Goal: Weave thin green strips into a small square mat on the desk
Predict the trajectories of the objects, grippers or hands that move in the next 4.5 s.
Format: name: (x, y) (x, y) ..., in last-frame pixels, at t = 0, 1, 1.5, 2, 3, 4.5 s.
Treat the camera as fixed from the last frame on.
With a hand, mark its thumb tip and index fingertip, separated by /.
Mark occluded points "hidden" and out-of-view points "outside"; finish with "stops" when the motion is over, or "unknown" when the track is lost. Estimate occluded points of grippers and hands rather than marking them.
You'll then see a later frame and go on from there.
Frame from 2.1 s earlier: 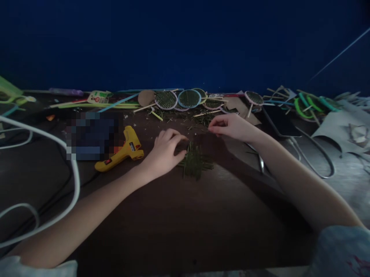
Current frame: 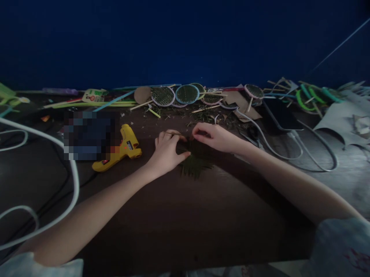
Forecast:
thin green strip: (179, 135) (177, 132) (175, 129) (175, 129) (191, 139) (192, 147)
left hand: (188, 153)/(185, 142) (187, 152)/(185, 142) (187, 152)/(183, 142) (187, 152)/(184, 143) (187, 152)/(185, 147) (188, 153)/(188, 149)
right hand: (196, 137)/(194, 138) (194, 135)/(194, 138) (193, 135)/(193, 138) (193, 134)/(194, 137) (207, 143)/(208, 146) (208, 151)/(209, 153)

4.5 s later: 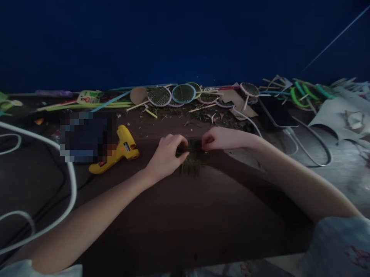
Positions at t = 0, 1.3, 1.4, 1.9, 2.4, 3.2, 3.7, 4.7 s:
right hand: (205, 150)/(207, 152) (190, 137)/(200, 145) (191, 136)/(201, 144) (193, 137)/(201, 145) (198, 148)/(195, 150) (196, 147)/(190, 141) (188, 144)/(191, 137) (194, 144)/(191, 140)

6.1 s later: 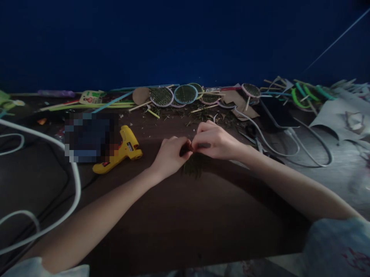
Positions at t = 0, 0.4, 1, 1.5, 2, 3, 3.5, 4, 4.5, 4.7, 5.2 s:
right hand: (195, 147)/(196, 150) (195, 148)/(196, 145) (193, 142)/(192, 141) (203, 139)/(199, 140) (202, 150)/(206, 151) (202, 150)/(206, 149) (201, 144)/(205, 146) (201, 143)/(202, 147) (205, 147)/(202, 147) (198, 144)/(197, 146) (206, 148)/(206, 150)

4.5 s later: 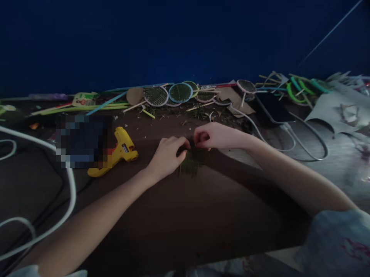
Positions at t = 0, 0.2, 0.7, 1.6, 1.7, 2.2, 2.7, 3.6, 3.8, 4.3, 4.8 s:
right hand: (200, 146)/(198, 146) (193, 143)/(192, 145) (202, 147)/(202, 149) (199, 140)/(195, 145) (199, 140)/(194, 144) (193, 140)/(188, 139) (189, 137)/(186, 137) (199, 132)/(193, 132) (197, 138)/(194, 136) (196, 138)/(191, 139) (203, 135)/(190, 141)

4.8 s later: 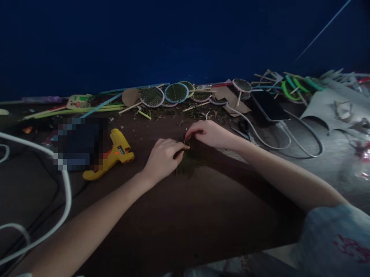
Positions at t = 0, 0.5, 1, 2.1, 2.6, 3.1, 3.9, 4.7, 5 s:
right hand: (199, 135)/(186, 142) (192, 140)/(183, 137) (191, 142)/(185, 137) (197, 143)/(198, 144) (196, 150)/(197, 150) (195, 151)/(198, 150) (194, 151)/(196, 145) (195, 145)/(195, 142) (192, 142)/(192, 137)

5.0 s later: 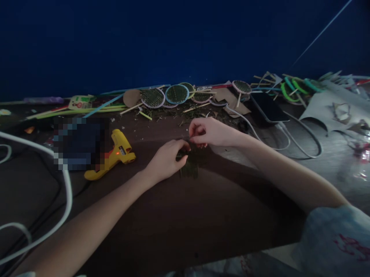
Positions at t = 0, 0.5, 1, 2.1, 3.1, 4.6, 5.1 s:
left hand: (185, 157)/(188, 152) (189, 152)/(189, 152) (186, 148)/(188, 152) (186, 149)/(187, 152) (186, 154)/(192, 151) stops
right hand: (192, 143)/(193, 137) (187, 142)/(190, 138) (198, 140)/(193, 140) (197, 148)/(197, 146) (198, 147)/(201, 145) (197, 150)/(201, 147) (197, 150)/(200, 146)

